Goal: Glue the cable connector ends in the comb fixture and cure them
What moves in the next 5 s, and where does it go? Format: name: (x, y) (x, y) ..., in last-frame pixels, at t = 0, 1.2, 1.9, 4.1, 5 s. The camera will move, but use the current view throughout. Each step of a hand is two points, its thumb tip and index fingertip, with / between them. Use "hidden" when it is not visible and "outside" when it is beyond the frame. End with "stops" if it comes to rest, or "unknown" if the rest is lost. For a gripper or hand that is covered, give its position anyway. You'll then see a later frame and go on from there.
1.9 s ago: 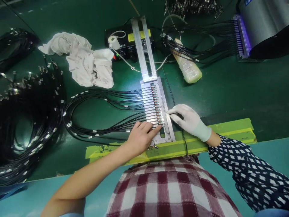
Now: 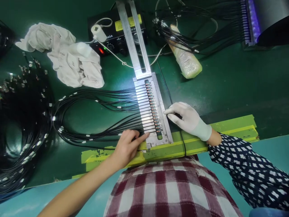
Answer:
plastic-wrapped brown cardboard sleeve: (184, 54) (184, 54) (184, 54) hidden (183, 111)
left hand: (137, 139)/(148, 133) (139, 151)/(149, 144) (144, 142)/(152, 136) (164, 138)/(179, 132) (160, 130)/(163, 116)

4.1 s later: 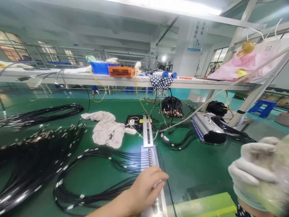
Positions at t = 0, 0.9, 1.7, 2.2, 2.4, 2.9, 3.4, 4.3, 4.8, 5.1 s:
plastic-wrapped brown cardboard sleeve: hidden (171, 172) (178, 129) stops
black glue syringe with white label and green cap: hidden hidden (192, 150) (170, 150) (169, 152) (169, 152) stops
left hand: (160, 182)/(168, 179) (158, 176)/(158, 174) (145, 149)/(144, 148) (142, 149)/(141, 150) stops

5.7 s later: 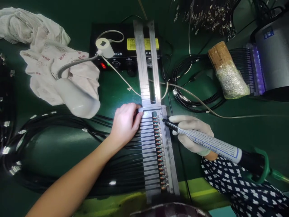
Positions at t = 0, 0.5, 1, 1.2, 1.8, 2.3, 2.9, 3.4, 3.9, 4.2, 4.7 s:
black glue syringe with white label and green cap: (215, 145) (210, 144) (212, 147) (212, 147) (216, 149) (212, 150) (214, 152) (213, 150) (225, 159) (214, 159) (216, 160)
right hand: (176, 134)/(177, 128) (174, 134)/(173, 129) (175, 136)/(173, 132) (175, 135)/(174, 131) (177, 137)/(176, 132) (176, 139)/(175, 134) (176, 142)/(175, 136) (176, 140)/(175, 134) (180, 144)/(181, 138) (176, 145)/(176, 140) (177, 145)/(176, 140)

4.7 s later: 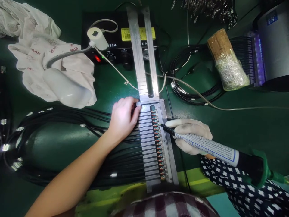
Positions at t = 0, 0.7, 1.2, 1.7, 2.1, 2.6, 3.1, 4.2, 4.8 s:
black glue syringe with white label and green cap: (213, 149) (214, 149) (212, 146) (223, 157) (214, 154) (216, 156) (215, 154) (218, 162) (217, 160)
right hand: (175, 137)/(174, 132) (176, 137)/(175, 131) (175, 136)/(174, 130) (179, 141)/(178, 136) (175, 141)/(174, 137) (176, 142)/(174, 137) (176, 141)/(174, 137) (178, 147)/(177, 143) (178, 146)/(177, 140)

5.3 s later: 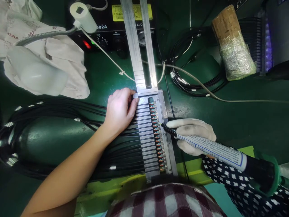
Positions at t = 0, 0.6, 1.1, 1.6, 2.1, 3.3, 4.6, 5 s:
black glue syringe with white label and green cap: (219, 152) (218, 149) (221, 162) (221, 159) (223, 160) (222, 164) (222, 162) (234, 178)
right hand: (177, 138)/(177, 132) (176, 137)/(175, 130) (178, 144)/(176, 141) (178, 142)/(177, 139) (178, 143)/(177, 140) (178, 145)/(178, 143) (179, 145)/(177, 143) (183, 153)/(184, 152)

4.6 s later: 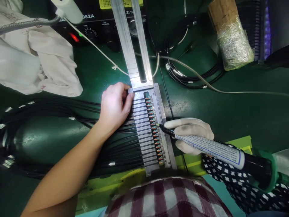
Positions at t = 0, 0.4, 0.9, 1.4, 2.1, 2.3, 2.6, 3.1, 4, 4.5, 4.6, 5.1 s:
black glue syringe with white label and green cap: (218, 151) (230, 166) (220, 160) (223, 162) (222, 160) (221, 159) (230, 170) (223, 166) (225, 168) (225, 167) (234, 176) (224, 173)
right hand: (175, 137)/(173, 135) (179, 145)/(180, 144) (177, 145)/(176, 143) (178, 143)/(179, 144) (177, 143)/(177, 144) (177, 142)/(176, 141) (181, 148)/(181, 146) (178, 146)/(179, 148) (180, 147)/(180, 150) (178, 149)/(180, 149) (181, 153)/(183, 153) (178, 152)/(180, 153)

